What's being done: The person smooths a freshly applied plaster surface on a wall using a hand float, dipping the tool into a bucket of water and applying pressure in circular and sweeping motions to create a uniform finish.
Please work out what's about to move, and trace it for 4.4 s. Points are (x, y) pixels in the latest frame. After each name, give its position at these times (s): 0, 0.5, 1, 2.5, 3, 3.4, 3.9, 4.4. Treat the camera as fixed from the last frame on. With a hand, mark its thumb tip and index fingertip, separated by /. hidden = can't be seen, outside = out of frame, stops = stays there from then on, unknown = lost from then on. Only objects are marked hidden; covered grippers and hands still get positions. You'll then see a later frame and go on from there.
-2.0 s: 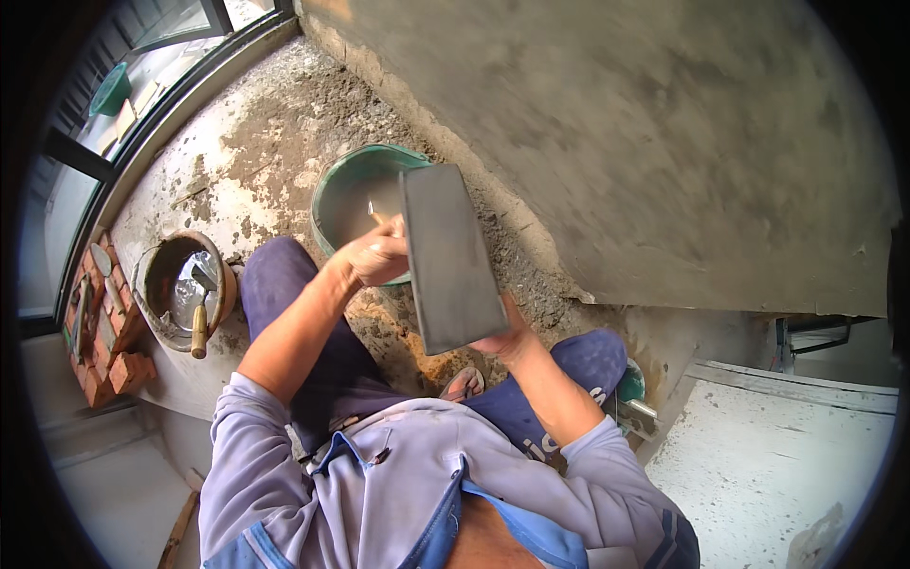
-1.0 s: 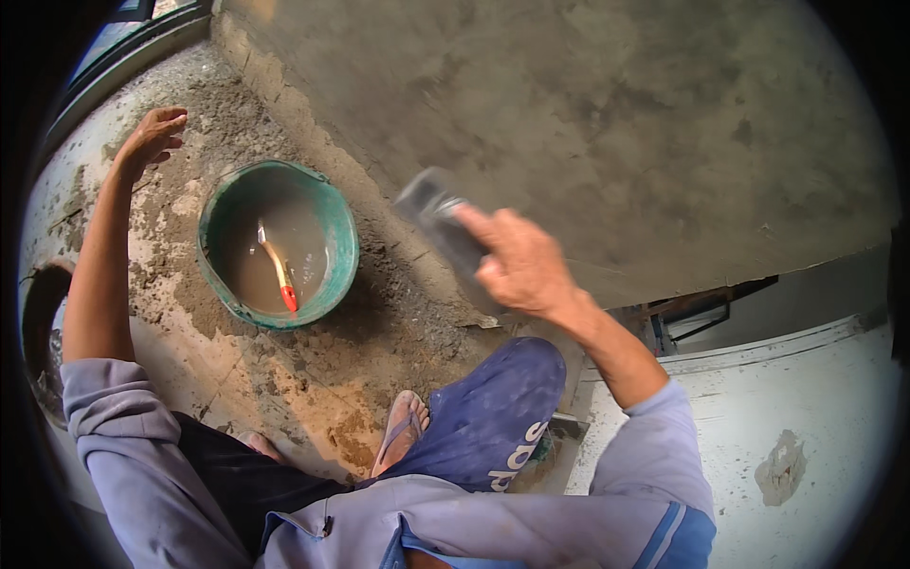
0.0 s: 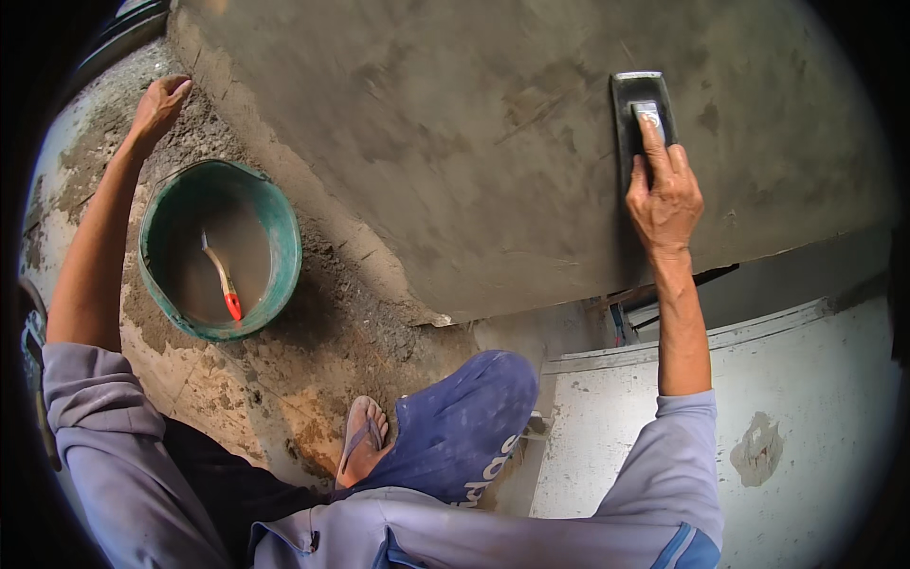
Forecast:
dark rectangular plastering float: (647, 142) (625, 149) (522, 114) (405, 184) (289, 236) (386, 145) (414, 172) (440, 204)
left hand: (187, 79)/(184, 80) (192, 81)/(190, 83) (220, 75)/(218, 72) (220, 59)/(218, 65) (191, 67)/(190, 74) (184, 72)/(184, 80) (202, 58)/(201, 60) (195, 71)/(191, 68)
right hand: (629, 176)/(614, 131) (612, 190)/(603, 145) (532, 155)/(504, 114) (408, 210)/(373, 198) (273, 250)/(268, 243) (397, 159)/(354, 152) (418, 199)/(391, 186) (432, 222)/(405, 209)

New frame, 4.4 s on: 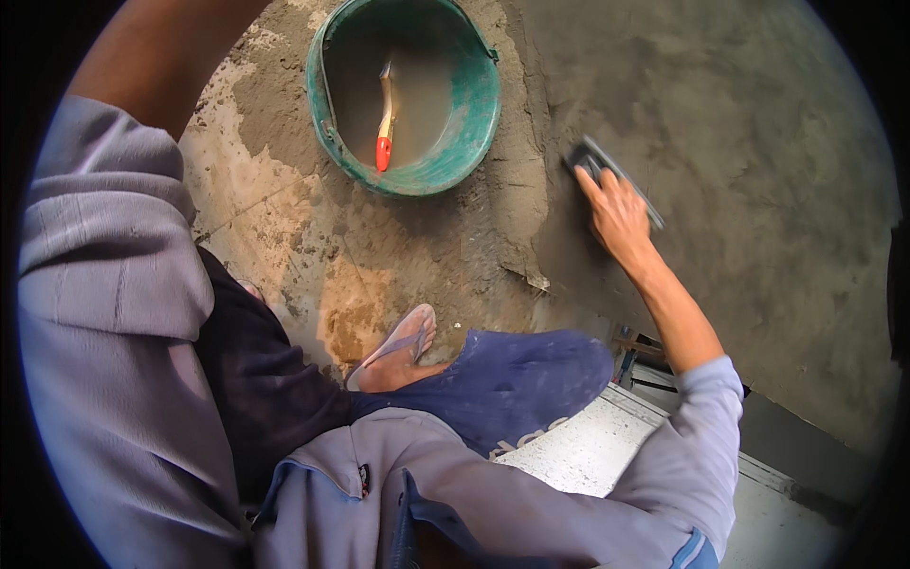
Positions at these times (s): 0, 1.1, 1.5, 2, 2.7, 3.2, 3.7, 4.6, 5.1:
dark rectangular plastering float: (614, 185) (647, 110) (653, 134) (570, 166) (660, 225) (684, 207) (659, 218) (659, 224) (659, 151)
right hand: (597, 195)/(581, 167) (631, 111)/(617, 69) (650, 156)/(627, 110) (580, 173)/(562, 136) (659, 250)/(649, 205) (676, 225)/(667, 177) (647, 230)/(642, 189) (648, 238)/(637, 195) (651, 163)/(635, 118)

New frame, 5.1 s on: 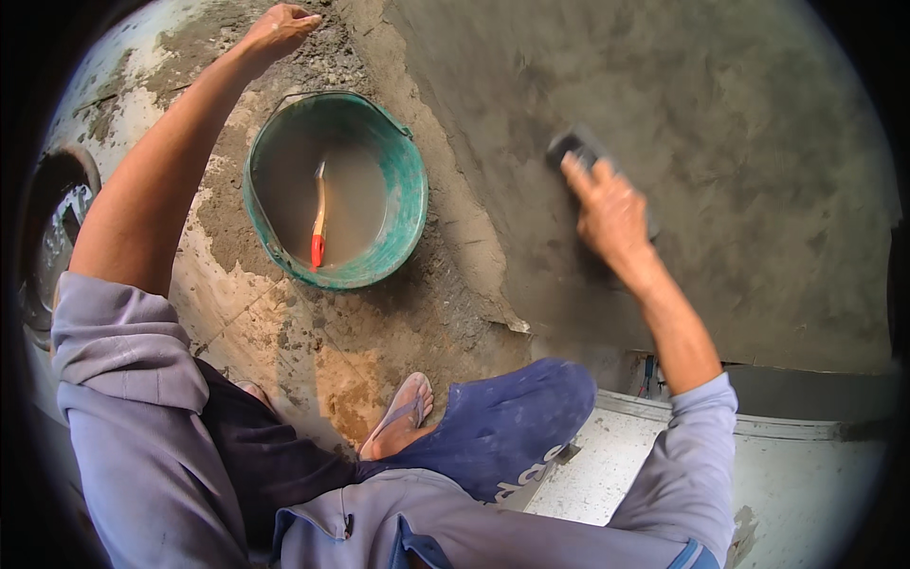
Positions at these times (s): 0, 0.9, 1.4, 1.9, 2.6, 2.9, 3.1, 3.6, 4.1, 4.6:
dark rectangular plastering float: (599, 182) (572, 138) (541, 273) (541, 235) (528, 210) (533, 251) (533, 228) (547, 215) outside hidden
left hand: (314, 21)/(303, 23) (370, 35)/(357, 42) (447, 203)/(419, 194) (516, 232)/(515, 239) (517, 198)/(501, 160) (525, 248)/(521, 213) (526, 224)/(519, 189) (537, 209)/(536, 173) outside unknown
right hand: (594, 196)/(567, 158) (575, 154)/(550, 113) (530, 292)/(523, 246) (512, 250)/(526, 219) (541, 392)/(536, 353) (527, 390)/(517, 356) (523, 408)/(509, 375) (521, 389)/(510, 358) (531, 405)/(524, 374) (530, 380)/(518, 342)

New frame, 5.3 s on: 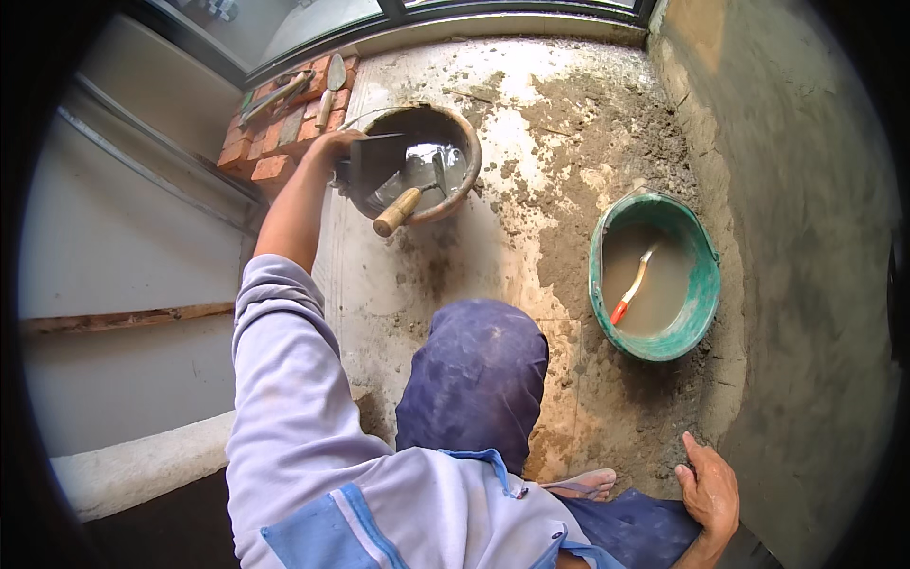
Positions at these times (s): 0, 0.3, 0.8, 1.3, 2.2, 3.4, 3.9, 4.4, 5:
dark rectangular plastering float: (370, 161) (377, 166) (346, 148) (643, 171) (775, 337) (792, 343) (809, 274) (797, 269) (787, 325)
left hand: (372, 160)/(366, 163) (376, 155)/(376, 162) (347, 153)/(352, 154) (626, 156)/(637, 125) (760, 344)/(789, 315) (789, 343)/(802, 298) (806, 249)/(809, 210) (797, 242)/(795, 203) (786, 301)/(791, 260)
right hand: (681, 475)/(691, 439) (680, 468)/(689, 431) (670, 462)/(678, 424) (670, 470)/(681, 439) (682, 505)/(699, 473) (679, 502)/(694, 467) (678, 523)/(691, 495) (678, 536)/(695, 508) (682, 521)/(695, 493)

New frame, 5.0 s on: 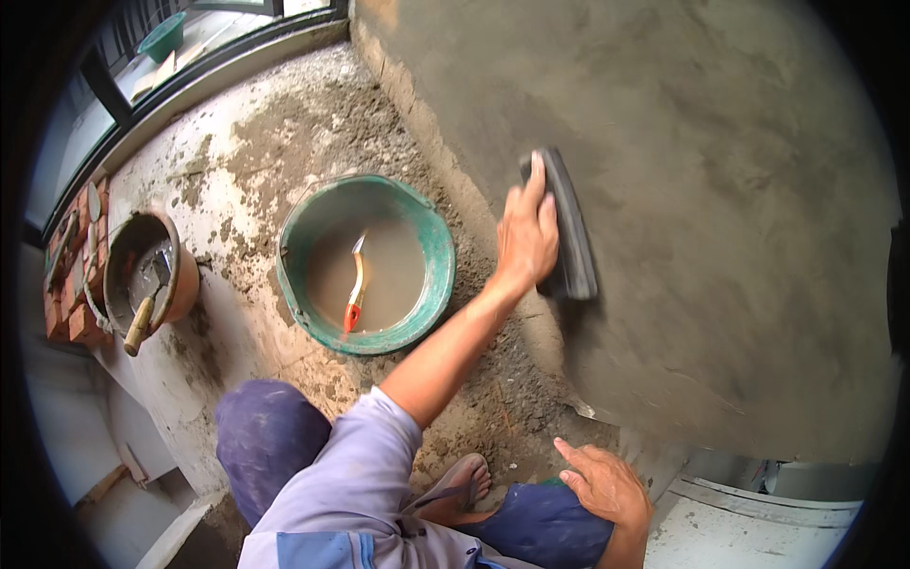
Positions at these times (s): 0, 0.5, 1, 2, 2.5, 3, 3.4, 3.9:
dark rectangular plastering float: (563, 223) (553, 224) (508, 123) (445, 87) (359, 261) (443, 208) (573, 182) (548, 171)
left hand: (547, 199)/(532, 155) (549, 202)/(539, 147) (482, 100)/(474, 77) (415, 64)/(407, 51) (381, 242)/(383, 232) (448, 170)/(448, 144) (548, 153)/(522, 127) (522, 142)/(497, 107)
right hand: (565, 477)/(560, 443) (543, 479)/(535, 443) (555, 481)/(549, 448) (550, 483)/(549, 448) (529, 480)/(521, 434) (536, 479)/(530, 437) (550, 475)/(547, 432) (549, 464)/(544, 425)

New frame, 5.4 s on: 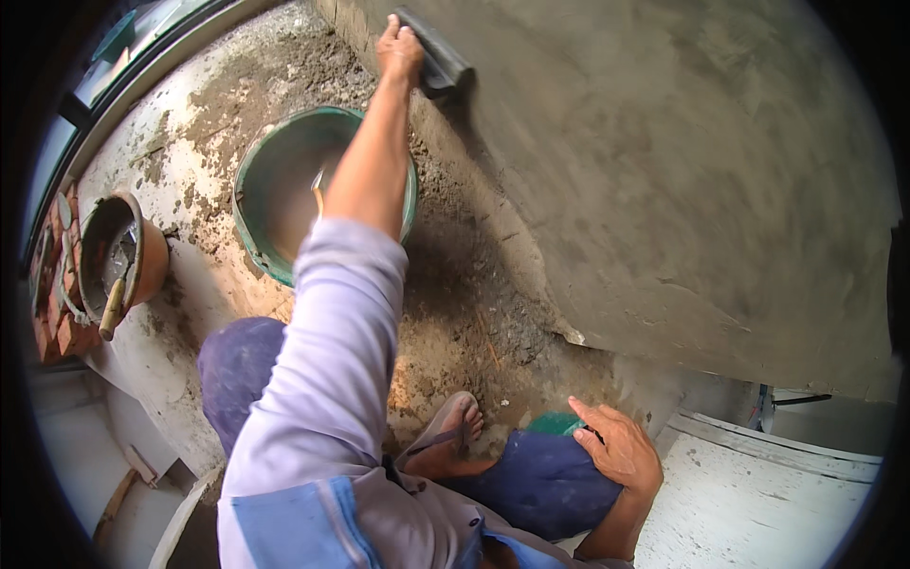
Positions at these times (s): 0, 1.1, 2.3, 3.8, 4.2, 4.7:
dark rectangular plastering float: (434, 57) (582, 199) (614, 180) (552, 103) (503, 120) (415, 63)
left hand: (414, 31)/(405, 20) (565, 169)/(550, 119) (596, 136)/(596, 81) (524, 70)/(512, 33) (469, 67)/(444, 44) (404, 39)/(395, 27)
right hand: (580, 435)/(576, 402) (560, 414)/(550, 380) (555, 414)/(545, 376) (560, 411)/(549, 375) stops

